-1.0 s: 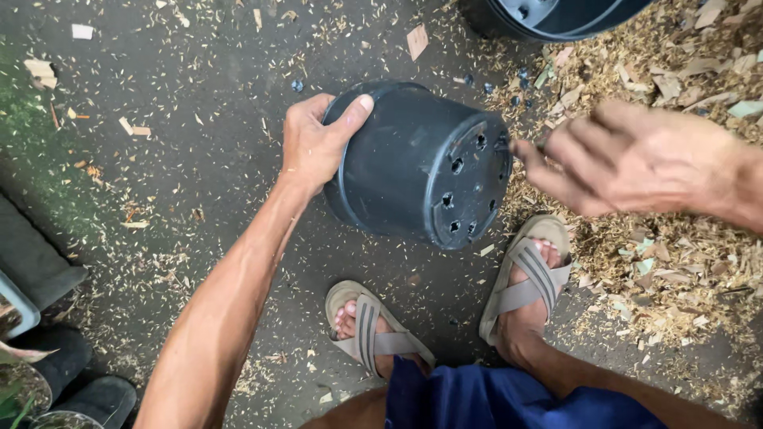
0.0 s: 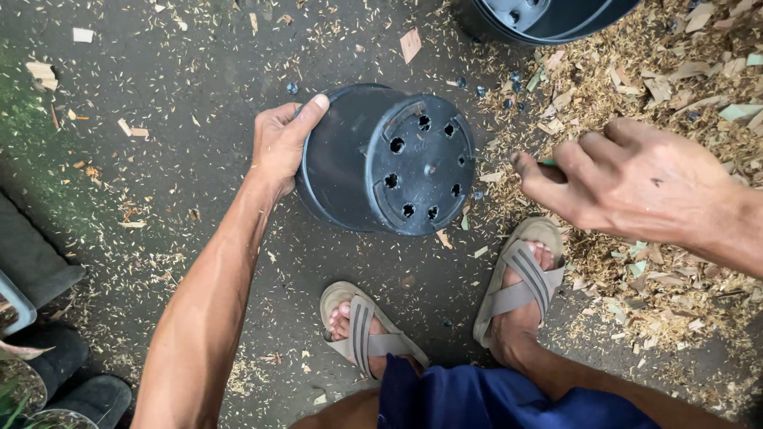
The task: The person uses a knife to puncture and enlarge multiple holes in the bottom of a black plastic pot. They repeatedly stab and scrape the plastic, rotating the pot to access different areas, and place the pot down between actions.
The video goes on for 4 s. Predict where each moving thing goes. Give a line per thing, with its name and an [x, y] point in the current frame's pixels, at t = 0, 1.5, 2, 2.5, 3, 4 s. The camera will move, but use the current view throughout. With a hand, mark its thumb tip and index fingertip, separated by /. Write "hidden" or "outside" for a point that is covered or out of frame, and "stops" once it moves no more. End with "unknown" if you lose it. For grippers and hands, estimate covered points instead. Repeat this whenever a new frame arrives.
black plastic pot: [384, 160] [415, 161] [409, 154] [385, 132] outside outside
green-handled knife: [546, 164] [521, 175] [530, 166] outside outside [571, 110]
left hand: [321, 101]/[326, 120] [357, 103]/[349, 120] [358, 97]/[346, 117] [351, 160]/[324, 151] [603, 62]/[621, 47] [355, 131]/[340, 91]
right hand: [565, 170]/[535, 146] [537, 183]/[548, 179] [537, 170]/[537, 185] outside outside [581, 133]/[570, 108]

